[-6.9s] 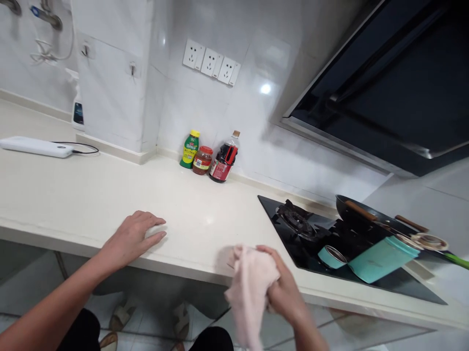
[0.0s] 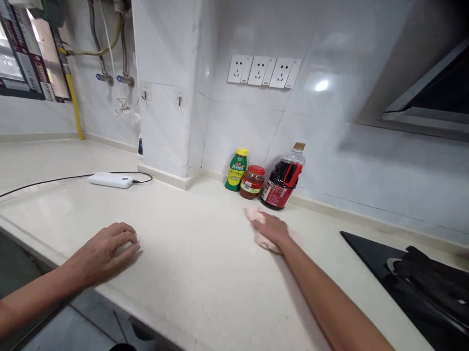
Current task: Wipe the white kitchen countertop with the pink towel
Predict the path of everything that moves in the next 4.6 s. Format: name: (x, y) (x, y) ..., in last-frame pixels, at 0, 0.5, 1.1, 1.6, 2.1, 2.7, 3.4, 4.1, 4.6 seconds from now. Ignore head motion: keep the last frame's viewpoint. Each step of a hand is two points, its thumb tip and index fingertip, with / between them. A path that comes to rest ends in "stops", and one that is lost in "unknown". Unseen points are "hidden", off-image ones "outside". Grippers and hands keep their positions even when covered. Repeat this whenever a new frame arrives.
pink towel: (262, 230) (264, 293) (279, 250) (298, 336) (337, 327) (164, 328) (167, 328) (170, 328) outside
left hand: (137, 248)/(137, 246) (135, 250)/(137, 247) (135, 248)/(138, 246) (136, 250)/(138, 246) (136, 249)/(138, 244) (137, 245)/(138, 234) (140, 246)/(139, 236) stops
right hand: (254, 220)/(259, 214) (263, 291)/(258, 269) (270, 238)/(272, 227) outside/(298, 324) (320, 300)/(316, 284) outside/(148, 318) unknown

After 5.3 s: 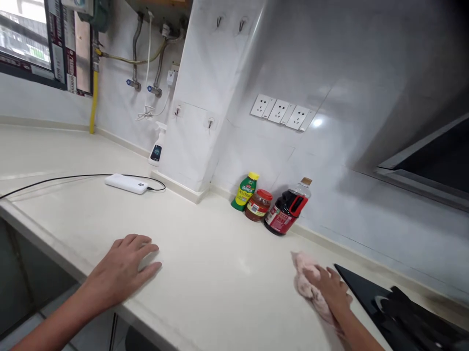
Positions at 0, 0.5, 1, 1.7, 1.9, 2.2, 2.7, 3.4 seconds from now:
pink towel: (261, 267) (240, 233) (200, 224) (281, 261) (249, 237) (189, 274) (289, 293) outside
left hand: (156, 262)/(158, 253) (155, 264)/(158, 259) (154, 263)/(156, 259) (155, 259)/(154, 258) (154, 253)/(151, 257) (150, 249)/(150, 251) (155, 250)/(151, 252) (156, 250)/(151, 251)

